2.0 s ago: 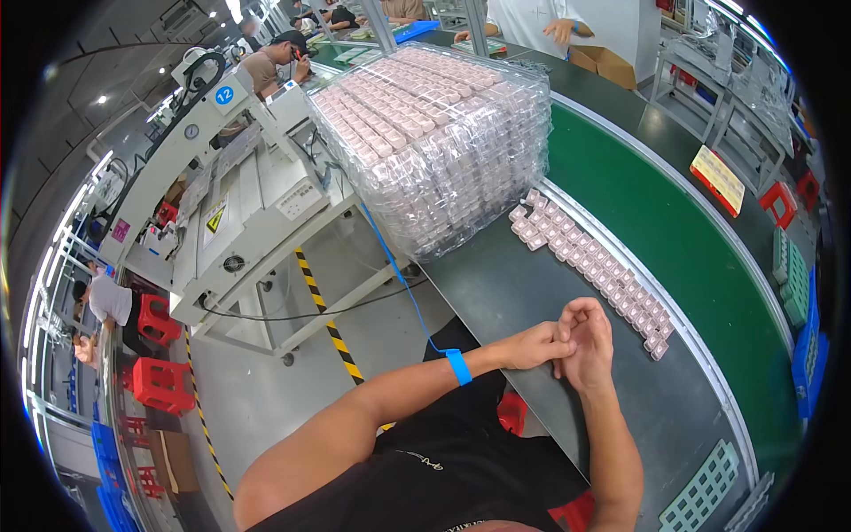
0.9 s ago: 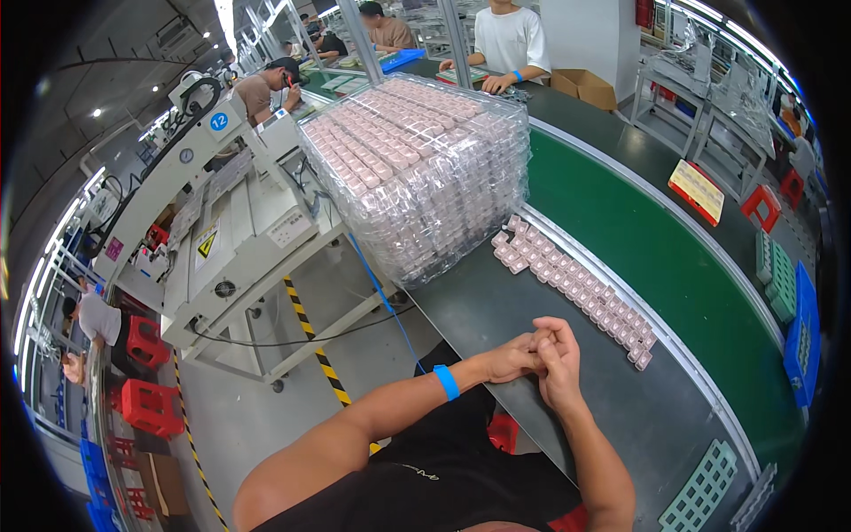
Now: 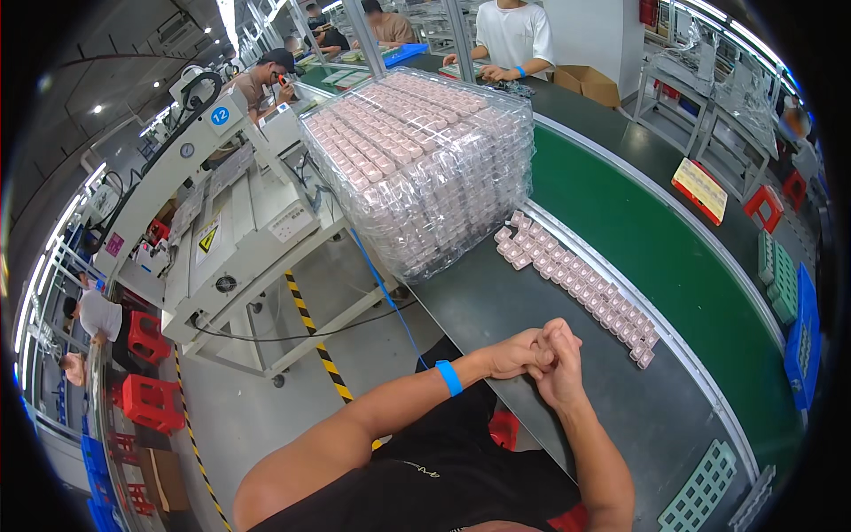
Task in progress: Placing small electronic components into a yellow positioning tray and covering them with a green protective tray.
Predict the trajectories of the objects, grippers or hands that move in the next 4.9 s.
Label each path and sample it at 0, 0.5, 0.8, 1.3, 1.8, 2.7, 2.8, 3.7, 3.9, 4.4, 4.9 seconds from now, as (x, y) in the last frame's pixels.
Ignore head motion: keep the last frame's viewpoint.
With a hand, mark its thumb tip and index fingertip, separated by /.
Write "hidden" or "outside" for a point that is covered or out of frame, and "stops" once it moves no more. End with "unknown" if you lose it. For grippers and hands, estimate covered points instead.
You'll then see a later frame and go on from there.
left hand: (552, 357)/(574, 343) (553, 358)/(572, 338) (551, 361)/(572, 342) (552, 363)/(571, 342) (551, 365)/(572, 341) (498, 405)/(531, 388) (499, 406)/(535, 388) (517, 310)/(527, 308) (511, 315)/(520, 319) (521, 335)/(521, 333) (520, 341)/(521, 341)
right hand: (556, 324)/(547, 335) (548, 326)/(537, 329) (549, 327)/(536, 332) (551, 328)/(533, 336) (549, 328)/(532, 334) (503, 363)/(488, 400) (505, 370)/(492, 402) (558, 340)/(560, 338) (542, 345)/(544, 342) (536, 357)/(537, 352) (535, 358)/(538, 353)

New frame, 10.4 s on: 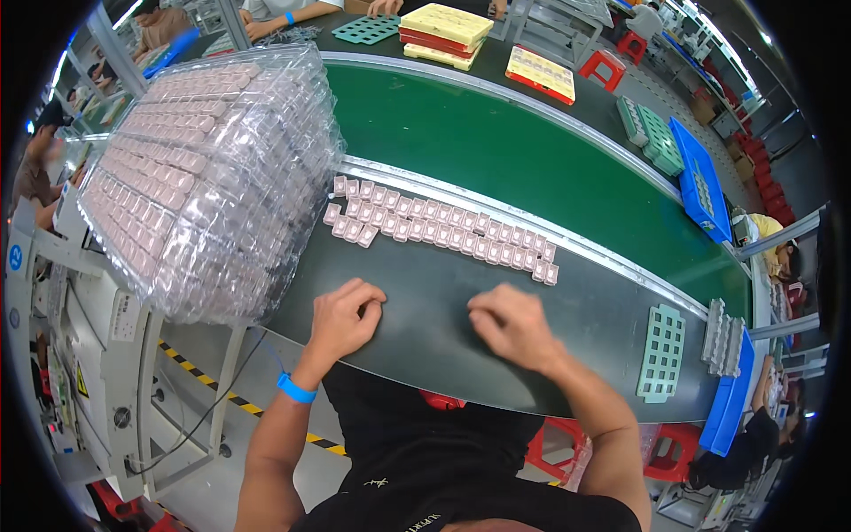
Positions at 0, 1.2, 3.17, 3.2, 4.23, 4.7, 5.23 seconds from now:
yellow positioning tray: (445, 23) (449, 29) (501, 349) stops
left hand: (373, 300)/(377, 300) (372, 321)/(379, 314) (444, 371)/(440, 323) (444, 369)/(439, 321) (435, 373)/(454, 337) (485, 258)/(495, 250) (503, 247)/(511, 242)
right hand: (475, 310)/(474, 301) (469, 57)/(468, 48) (536, 389)/(528, 372) (534, 387)/(529, 371) (544, 385)/(562, 358) (558, 276)/(556, 260) (537, 262)/(529, 251)

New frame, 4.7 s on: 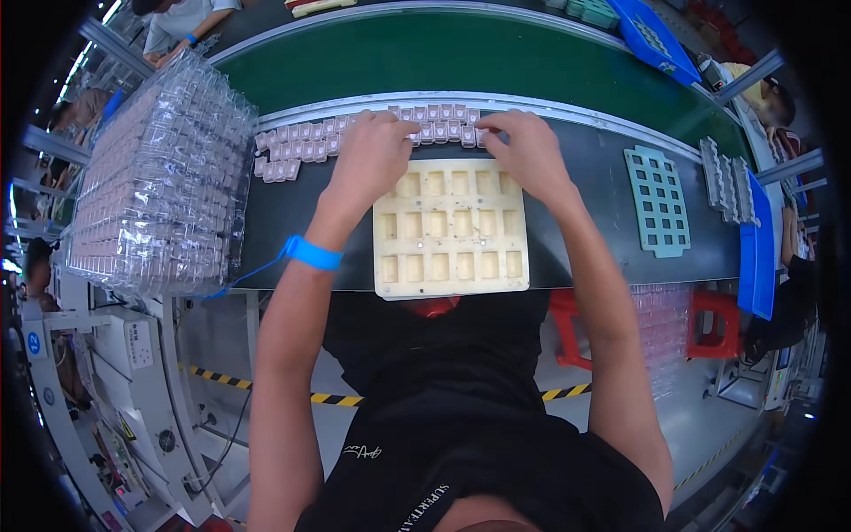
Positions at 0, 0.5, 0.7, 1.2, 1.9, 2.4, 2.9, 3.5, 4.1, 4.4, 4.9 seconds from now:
bunch of small pink components: (441, 133) (446, 131) (448, 131) (451, 134) (449, 138) (448, 135) (448, 138) (448, 138) (441, 137) (440, 136) (449, 175)
left hand: (403, 141)/(413, 132) (427, 130)/(437, 124) (432, 131)/(440, 130) (429, 135)/(436, 135) (423, 147)/(431, 128) (421, 141)/(428, 121) (422, 143)/(427, 126) (418, 140)/(423, 123) (419, 145)/(427, 127) (420, 145)/(426, 128) (427, 188)/(430, 166)
right hand: (491, 134)/(484, 121) (470, 132)/(461, 126) (473, 133)/(463, 130) (472, 134)/(463, 132) (472, 150)/(463, 122) (470, 147)/(462, 122) (465, 142)/(467, 130) (467, 142)/(464, 129) (453, 149)/(449, 126) (455, 144)/(448, 126) (467, 184)/(462, 158)

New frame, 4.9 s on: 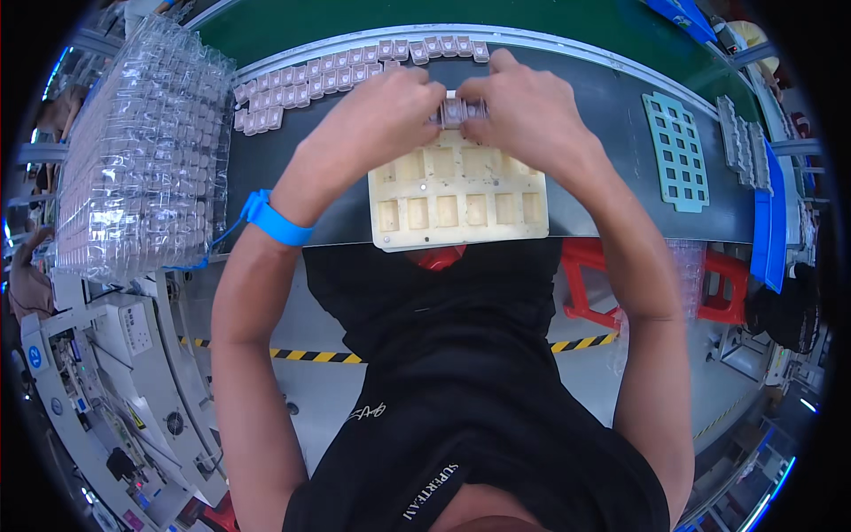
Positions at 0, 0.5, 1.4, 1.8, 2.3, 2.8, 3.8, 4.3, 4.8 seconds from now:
left hand: (429, 125)/(431, 102) (425, 124)/(425, 99) (416, 127)/(422, 93) (460, 122)/(456, 88) (385, 135)/(384, 104) (385, 135)/(384, 103) (461, 130)/(457, 99) (390, 140)/(386, 100) (393, 135)/(392, 105)
right hand: (475, 120)/(468, 92) (481, 127)/(473, 97) (497, 125)/(490, 93) (501, 127)/(496, 92) (500, 123)/(496, 88) (506, 124)/(499, 96) (525, 128)/(519, 100) (510, 131)/(504, 97) (477, 124)/(475, 89)

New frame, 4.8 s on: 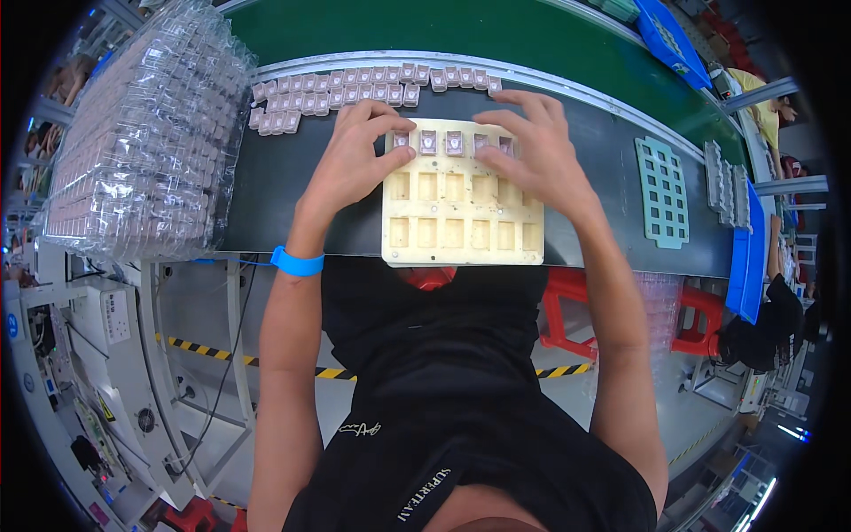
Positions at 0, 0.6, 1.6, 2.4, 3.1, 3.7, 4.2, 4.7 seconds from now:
bunch of small pink components: (459, 78) (459, 78) (455, 79) (460, 87) (463, 87) (476, 95) (469, 184) (469, 186)
left hand: (404, 155)/(406, 126) (421, 155)/(419, 128) (423, 89)/(428, 67) (445, 94)/(448, 73) (446, 98)/(450, 72) (457, 106)/(458, 84) (448, 202)/(453, 168) (439, 200)/(446, 164)
right hand: (485, 153)/(487, 120) (464, 163)/(463, 130) (471, 97)/(463, 63) (473, 101)/(472, 77) (484, 101)/(480, 74) (499, 112)/(497, 95) (497, 202)/(494, 170) (503, 202)/(503, 165)

